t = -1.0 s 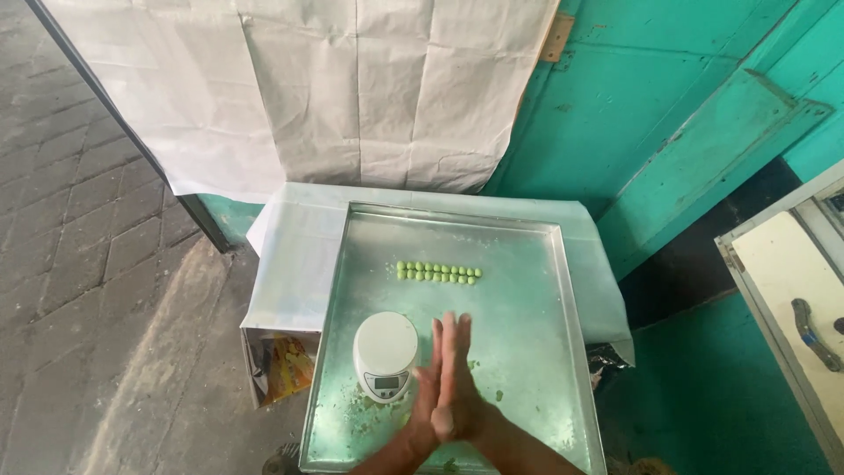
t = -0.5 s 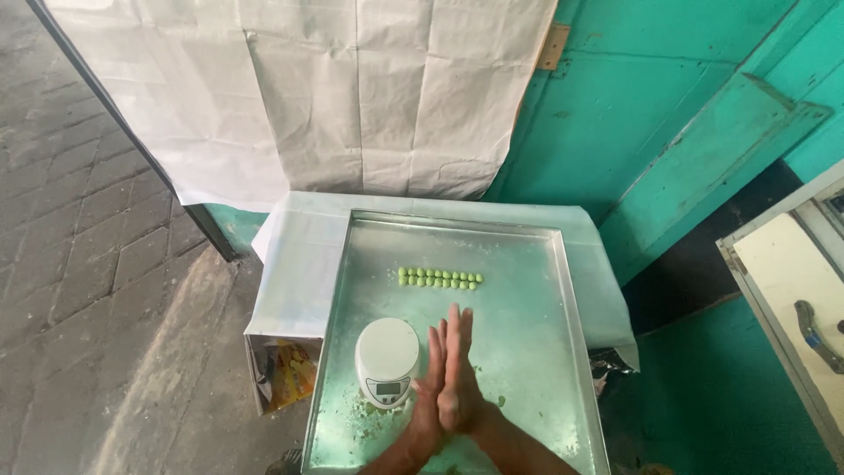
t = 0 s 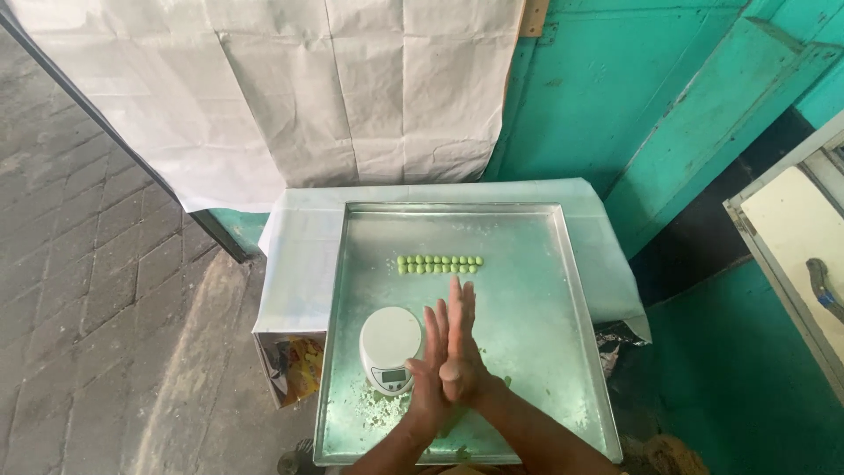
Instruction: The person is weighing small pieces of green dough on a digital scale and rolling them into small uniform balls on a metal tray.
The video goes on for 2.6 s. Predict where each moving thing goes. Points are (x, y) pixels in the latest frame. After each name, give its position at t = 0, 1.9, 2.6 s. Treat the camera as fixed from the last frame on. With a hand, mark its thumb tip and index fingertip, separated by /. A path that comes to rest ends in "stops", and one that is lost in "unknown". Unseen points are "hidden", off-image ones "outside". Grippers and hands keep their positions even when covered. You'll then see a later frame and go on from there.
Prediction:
small green dough ball: (444, 359) (429, 347) (429, 378)
left hand: (404, 352)/(420, 301) (376, 339)/(402, 286) (445, 354)/(444, 309)
right hand: (445, 378)/(455, 301) (429, 360)/(438, 299) (435, 417)/(433, 319)

